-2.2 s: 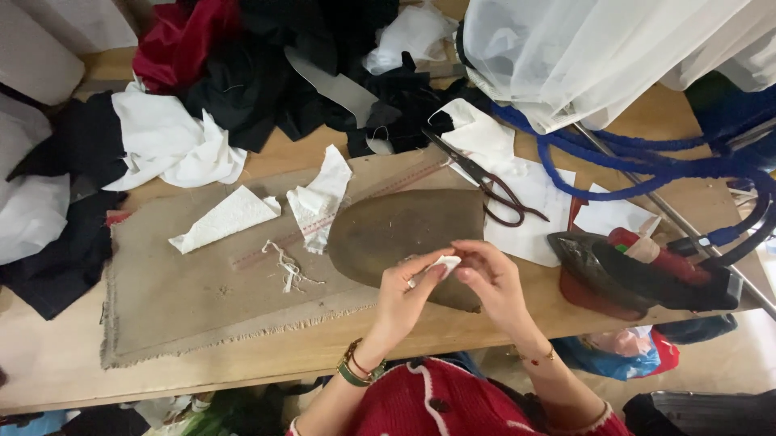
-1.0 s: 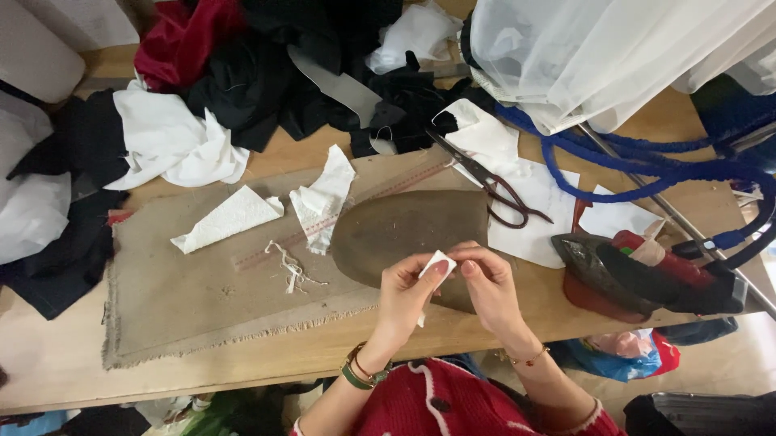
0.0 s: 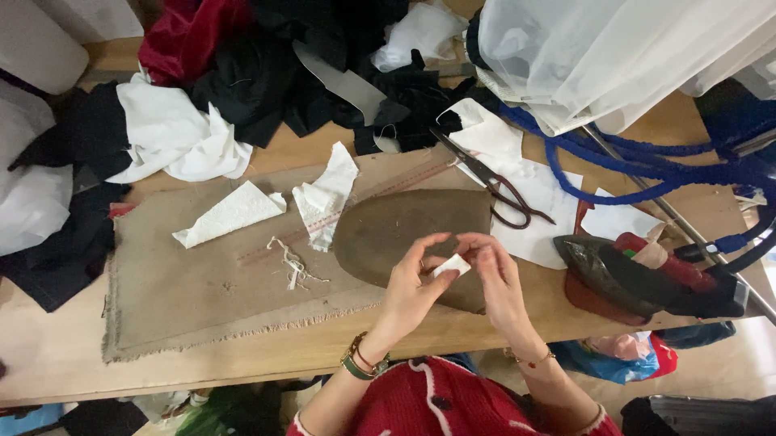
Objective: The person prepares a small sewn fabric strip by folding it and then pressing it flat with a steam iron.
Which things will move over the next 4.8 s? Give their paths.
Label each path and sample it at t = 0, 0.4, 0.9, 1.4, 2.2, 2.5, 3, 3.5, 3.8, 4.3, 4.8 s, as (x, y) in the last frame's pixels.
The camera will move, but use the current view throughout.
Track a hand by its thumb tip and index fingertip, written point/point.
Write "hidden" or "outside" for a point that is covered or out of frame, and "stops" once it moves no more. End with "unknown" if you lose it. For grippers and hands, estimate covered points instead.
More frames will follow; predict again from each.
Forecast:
narrow white sewn fabric strip: (450, 266) (433, 258) (414, 249) (418, 250) (416, 248) (388, 268) (430, 231) (406, 256) (424, 244) (423, 249) (409, 271)
steam iron with red handle and blue hose: (649, 275) (649, 275) (649, 275) (630, 272) (514, 270) (453, 251) (444, 272) (494, 267) (521, 284) (509, 263) (475, 261)
left hand: (456, 271)/(447, 236) (402, 271)/(399, 266) (355, 257)/(340, 248) (389, 293)/(382, 267) (418, 296)/(408, 267) (399, 301)/(397, 281) (361, 305)/(363, 302) (383, 307)/(385, 287) (392, 303)/(389, 276) (399, 310)/(400, 290) (390, 304)/(385, 294)
right hand: (473, 247)/(455, 246) (465, 238)/(466, 243) (472, 242)/(481, 228) (625, 271)/(646, 229) (489, 258)/(503, 245) (421, 242)/(451, 232) (410, 281)/(437, 261) (471, 261)/(497, 248) (496, 275)/(522, 266) (479, 246)/(505, 228) (441, 248)/(464, 242)

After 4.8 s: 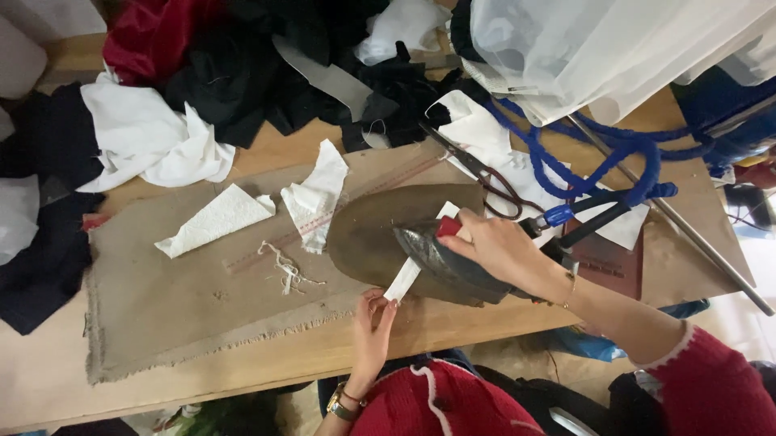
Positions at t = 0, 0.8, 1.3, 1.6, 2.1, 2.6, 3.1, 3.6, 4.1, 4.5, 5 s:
narrow white sewn fabric strip: (410, 269) (428, 250) (424, 245) (437, 226) (462, 226) (462, 277) (320, 416) outside outside outside outside
steam iron with red handle and blue hose: (477, 257) (551, 290) (630, 255) (631, 254) (617, 256) (617, 256) (617, 256) hidden hidden hidden hidden
left hand: (391, 303)/(385, 294) (398, 295)/(385, 283) (423, 257)/(443, 229) (432, 236)/(438, 216) (471, 228)/(456, 198) (467, 272)/(473, 257) (314, 430)/(335, 416) outside outside outside outside
right hand: (443, 245)/(465, 238) (544, 275)/(548, 261) (621, 228)/(629, 227) (638, 235)/(637, 219) (665, 298)/(682, 240) (593, 269)/(581, 248) (334, 412)/(320, 398) outside outside outside outside

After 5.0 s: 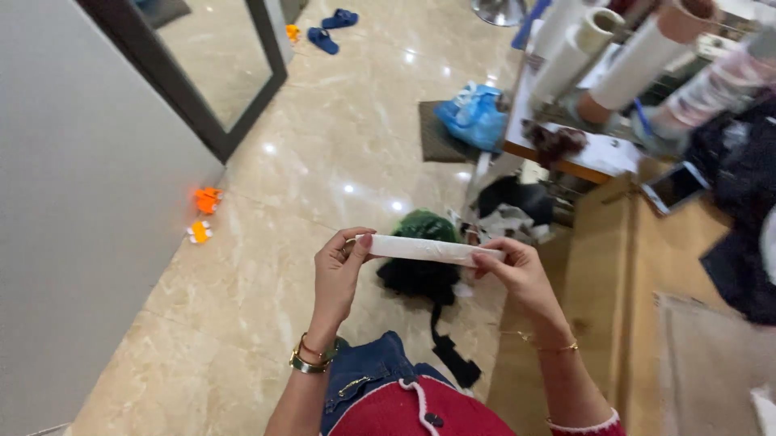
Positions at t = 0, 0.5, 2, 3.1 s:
narrow white sewn fabric strip: (429, 251) (287, 166) outside outside
left hand: (367, 235)/(375, 232) (217, 171)/(229, 169) outside outside
right hand: (480, 253)/(478, 250) (347, 139)/(335, 145) outside outside

